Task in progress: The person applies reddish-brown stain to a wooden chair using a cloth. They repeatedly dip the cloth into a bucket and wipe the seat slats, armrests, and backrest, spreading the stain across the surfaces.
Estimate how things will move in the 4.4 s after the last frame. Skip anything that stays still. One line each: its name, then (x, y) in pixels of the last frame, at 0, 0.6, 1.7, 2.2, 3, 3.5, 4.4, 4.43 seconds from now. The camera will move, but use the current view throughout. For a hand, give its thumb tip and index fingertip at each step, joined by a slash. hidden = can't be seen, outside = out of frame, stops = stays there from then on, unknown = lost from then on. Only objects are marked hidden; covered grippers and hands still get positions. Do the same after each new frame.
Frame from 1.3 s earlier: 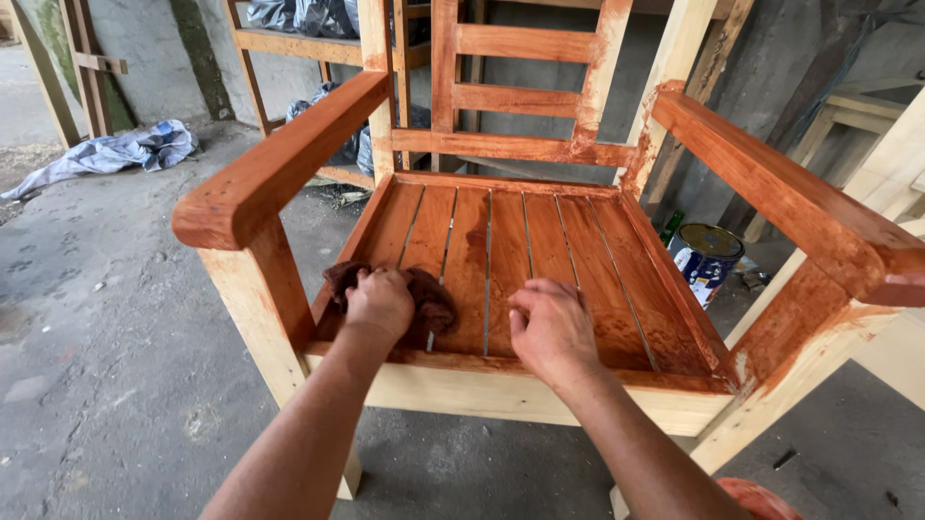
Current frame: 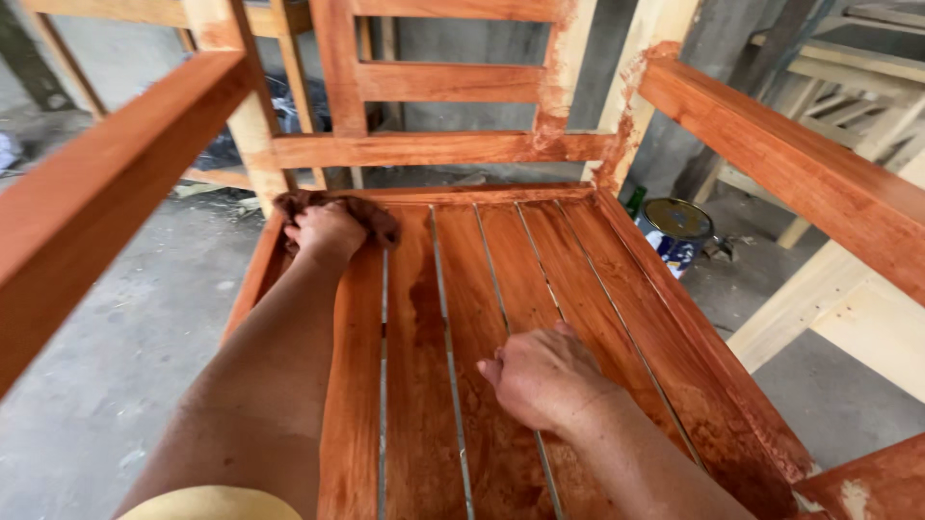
brown staining cloth: (341, 220) (345, 241) (395, 294) (414, 218) (437, 347) (475, 397) (474, 218) (475, 217)
left hand: (360, 214)/(334, 202) (378, 268)/(345, 248) (424, 299)/(416, 289) (434, 210)/(424, 201) (453, 386)/(455, 364) (494, 423)/(500, 402) (506, 219)/(490, 208) (507, 222)/(492, 211)
right hand: (484, 358)/(514, 384) (483, 350)/(506, 357) (528, 365)/(511, 355) (544, 378)/(502, 350) (530, 339)/(525, 309) (609, 347)/(614, 331) (626, 366)/(613, 333) (625, 364)/(614, 336)

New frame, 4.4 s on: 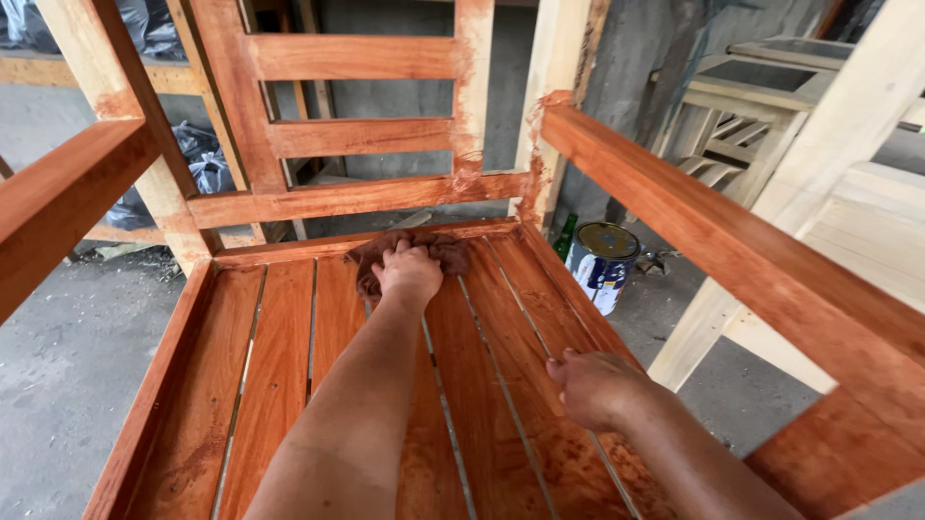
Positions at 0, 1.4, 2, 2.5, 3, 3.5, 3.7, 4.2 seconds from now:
brown staining cloth: (409, 257) (489, 283) (478, 255) (499, 332) (570, 431) (502, 264) (496, 247) (516, 278)
left hand: (439, 259)/(426, 250) (509, 281)/(498, 273) (510, 255)/(497, 242) (550, 363)/(543, 338) (612, 456)/(608, 426) (520, 257)/(522, 243) (513, 242)/(516, 229) (542, 293)/(539, 267)
right hand: (560, 387)/(550, 360) (589, 356)/(587, 341) (557, 337)/(577, 332) (557, 299)/(568, 293) (573, 297)/(575, 317) (577, 364)/(596, 318) (575, 367)/(592, 322) (567, 315)/(593, 292)

